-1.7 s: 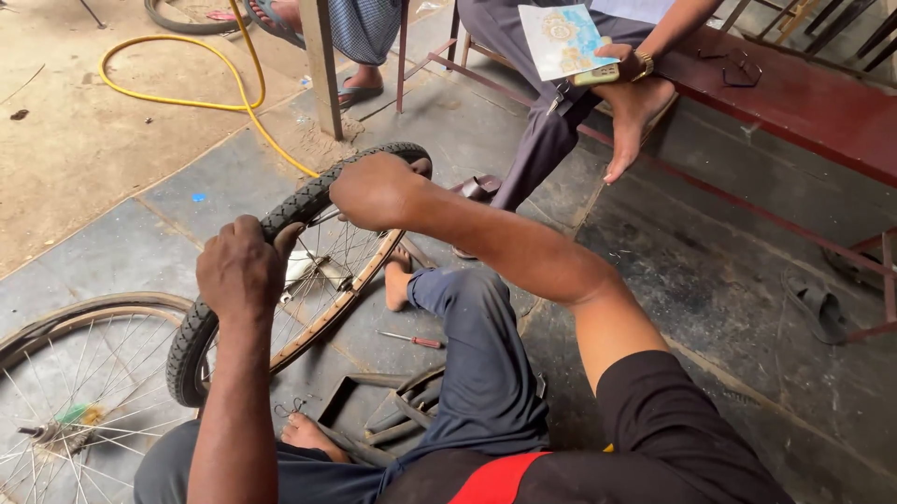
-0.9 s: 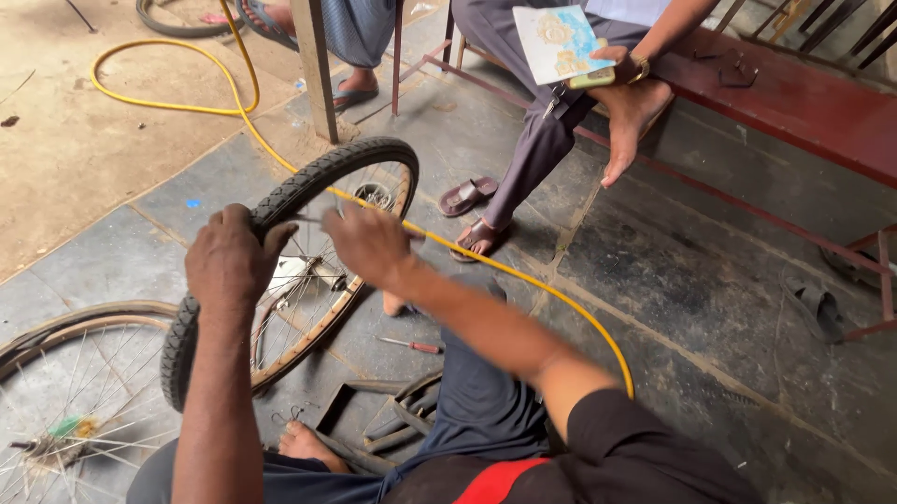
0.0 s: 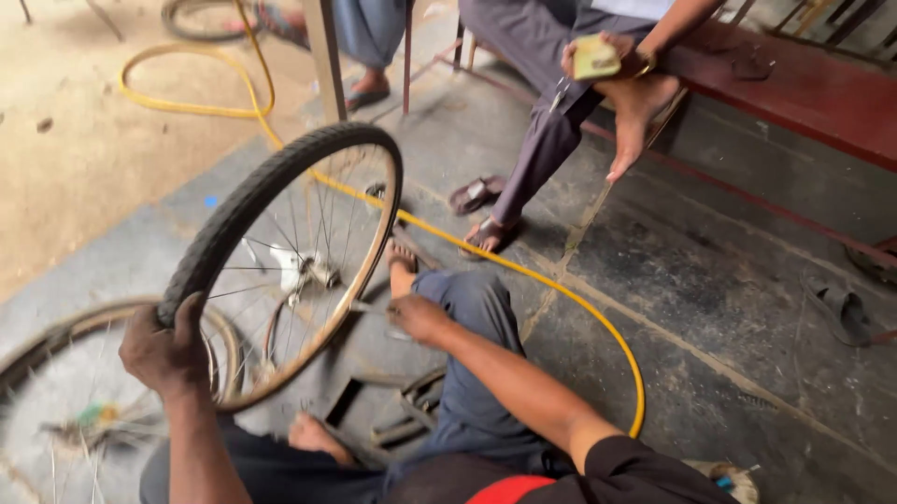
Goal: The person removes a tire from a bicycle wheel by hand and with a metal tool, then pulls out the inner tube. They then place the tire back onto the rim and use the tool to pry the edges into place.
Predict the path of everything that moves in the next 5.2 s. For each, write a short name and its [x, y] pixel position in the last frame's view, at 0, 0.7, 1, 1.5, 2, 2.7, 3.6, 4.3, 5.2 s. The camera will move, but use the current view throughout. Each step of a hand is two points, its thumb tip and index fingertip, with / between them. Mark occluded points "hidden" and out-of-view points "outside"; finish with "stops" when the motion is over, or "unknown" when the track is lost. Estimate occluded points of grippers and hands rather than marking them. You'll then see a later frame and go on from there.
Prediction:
bicycle wheel with black treaded tire: [287, 269] [298, 279] [298, 272] [301, 277] [302, 268] [293, 270] [267, 277] [275, 244] [290, 255]
flat metal prying tool with red handle: [381, 311] [343, 213] [348, 196] [339, 200] [323, 238] [315, 246] [136, 293] [303, 343] [363, 391]
left hand: [197, 294]/[171, 318] [309, 232]/[261, 247] [309, 230]/[261, 245] [319, 225]/[273, 244] [296, 216]/[281, 214] [233, 264]/[192, 265] [189, 259]/[189, 279] [209, 250]/[175, 254] [208, 280]/[185, 288]
right hand: [386, 318]/[388, 309] [358, 225]/[369, 216] [362, 211]/[377, 205] [353, 220]/[366, 209] [321, 240]/[325, 237] [343, 242]/[344, 243] [267, 237]/[283, 212] [343, 333]/[349, 324] [340, 291]/[340, 293]

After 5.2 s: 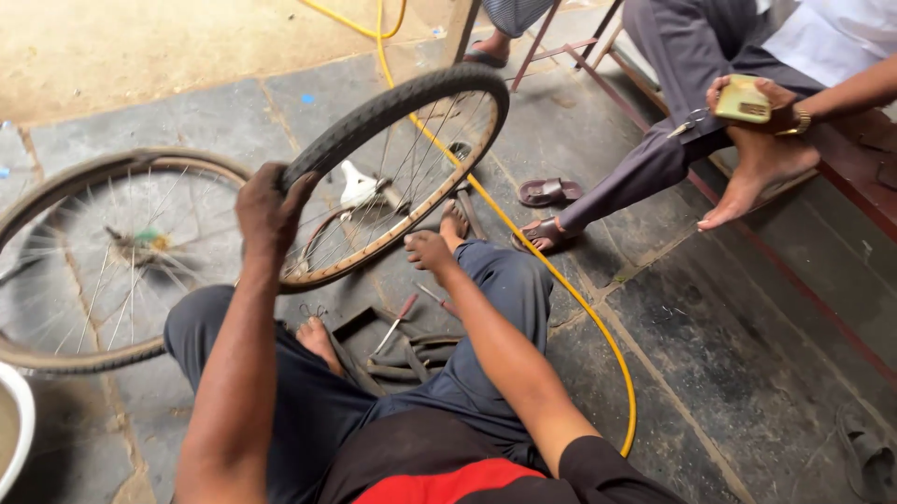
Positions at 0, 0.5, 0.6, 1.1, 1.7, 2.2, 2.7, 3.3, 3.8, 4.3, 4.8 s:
bicycle wheel with black treaded tire: [385, 182] [395, 224] [404, 221] [406, 206] [342, 196] [352, 177] [354, 184] [361, 171] [355, 204] stops
left hand: [315, 177]/[291, 179] [436, 192]/[400, 171] [446, 200]/[406, 191] [376, 207]/[354, 184] [351, 138]/[317, 118] [345, 105]/[319, 87] [337, 121]/[312, 102] [334, 87]/[332, 86] [327, 137]/[324, 135] [315, 136]/[289, 126] [296, 121]/[300, 167]
right hand: [406, 237]/[405, 239] [420, 199]/[427, 220] [445, 192]/[432, 209] [433, 172]/[423, 180] [326, 224]/[341, 192] [309, 199]/[330, 152] [297, 209]/[320, 176] [315, 201]/[322, 172] [377, 142]/[370, 147] [389, 142]/[336, 135] [409, 148]/[342, 139]

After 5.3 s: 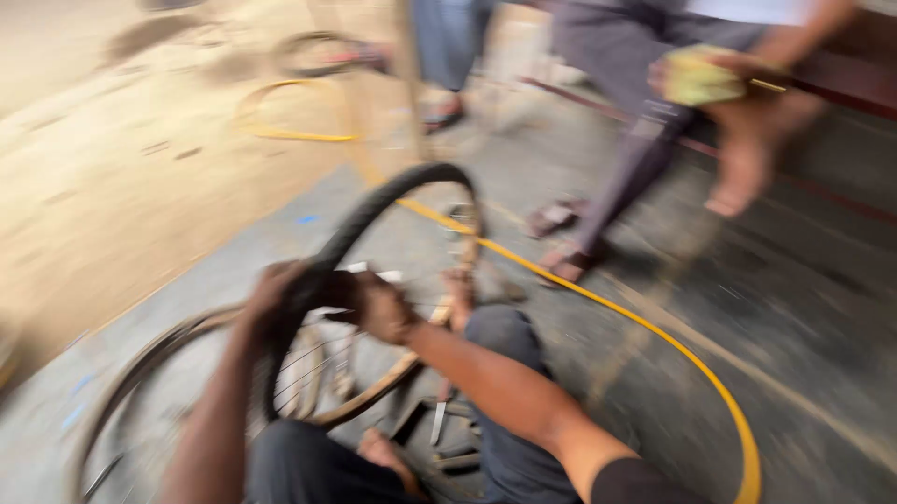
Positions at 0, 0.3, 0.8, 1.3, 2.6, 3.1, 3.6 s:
bicycle wheel with black treaded tire: [367, 297] [392, 284] stops
left hand: [304, 263]/[315, 277] [319, 254]/[325, 266] [321, 252]/[327, 265] [317, 252]/[329, 271] [317, 249]/[322, 264] [319, 244]/[308, 263] [313, 241]/[294, 264]
right hand: [369, 260]/[322, 273] [361, 257]/[327, 266] [354, 270]/[331, 285] [351, 283]/[327, 302] [330, 290]/[323, 281] [330, 286]/[321, 276] [313, 286]/[308, 286]

